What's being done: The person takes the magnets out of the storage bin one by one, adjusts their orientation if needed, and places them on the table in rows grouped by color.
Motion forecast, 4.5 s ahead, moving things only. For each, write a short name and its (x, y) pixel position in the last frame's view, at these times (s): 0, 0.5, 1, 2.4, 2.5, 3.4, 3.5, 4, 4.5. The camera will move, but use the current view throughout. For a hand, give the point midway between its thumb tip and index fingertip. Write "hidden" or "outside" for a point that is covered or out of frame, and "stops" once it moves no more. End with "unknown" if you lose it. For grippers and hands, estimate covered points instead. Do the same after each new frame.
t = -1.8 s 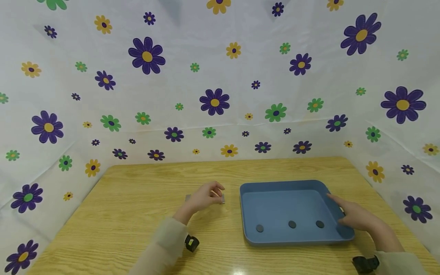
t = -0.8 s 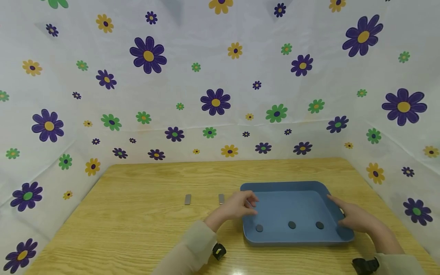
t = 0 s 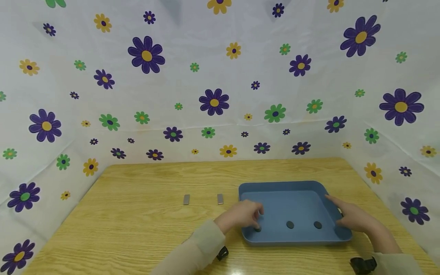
dark round magnet: (257, 228) (258, 228) (257, 224) (255, 211) (252, 210) (223, 215) (223, 216) (225, 223) (226, 222)
left hand: (261, 219) (258, 224) (259, 226) (258, 211) (254, 210) (226, 214) (225, 215) (226, 222) (227, 222)

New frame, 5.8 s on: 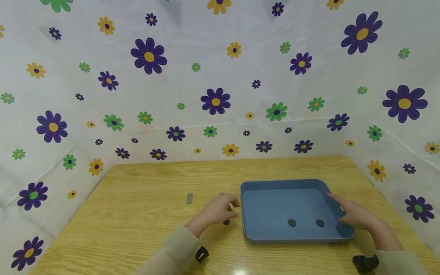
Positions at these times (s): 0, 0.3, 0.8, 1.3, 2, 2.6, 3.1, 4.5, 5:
dark round magnet: (292, 223) (292, 223) (292, 223) (292, 223) (292, 223) (292, 223) (291, 222) (293, 218) (286, 207)
left hand: (240, 209) (253, 206) (274, 204) (290, 203) (292, 209) (292, 220) (291, 222) (294, 218) (287, 207)

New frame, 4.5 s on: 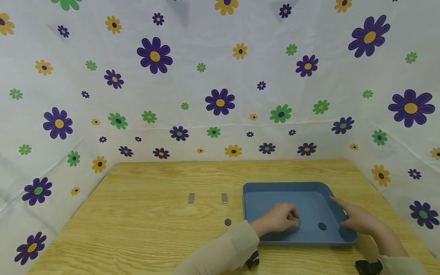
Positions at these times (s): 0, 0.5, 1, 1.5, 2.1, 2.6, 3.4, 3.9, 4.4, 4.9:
dark round magnet: (296, 220) (289, 209) (250, 203) (221, 209) (208, 213) (207, 217) stops
left hand: (297, 220) (290, 209) (253, 202) (224, 207) (211, 212) (211, 217) (211, 216) (219, 209) (243, 206) (270, 204)

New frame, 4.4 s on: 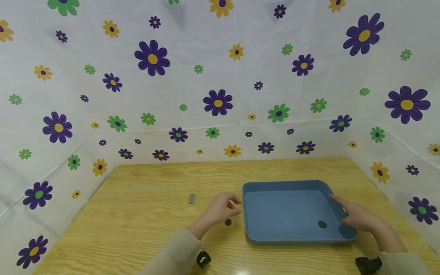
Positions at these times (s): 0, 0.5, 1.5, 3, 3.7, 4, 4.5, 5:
left hand: (242, 206) (269, 203) (316, 204) (323, 221) (320, 227) (320, 228) (321, 227) (322, 222)

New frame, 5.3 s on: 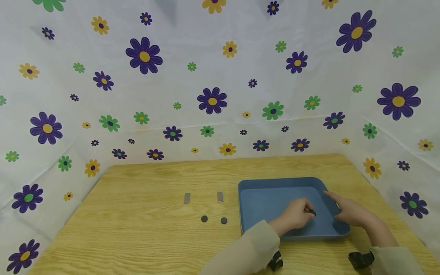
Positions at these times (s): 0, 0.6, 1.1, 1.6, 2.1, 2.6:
dark round magnet: (312, 212) (288, 195) (250, 198) (210, 208) (184, 214) (181, 219)
left hand: (312, 210) (290, 194) (253, 196) (213, 205) (189, 212) (186, 217)

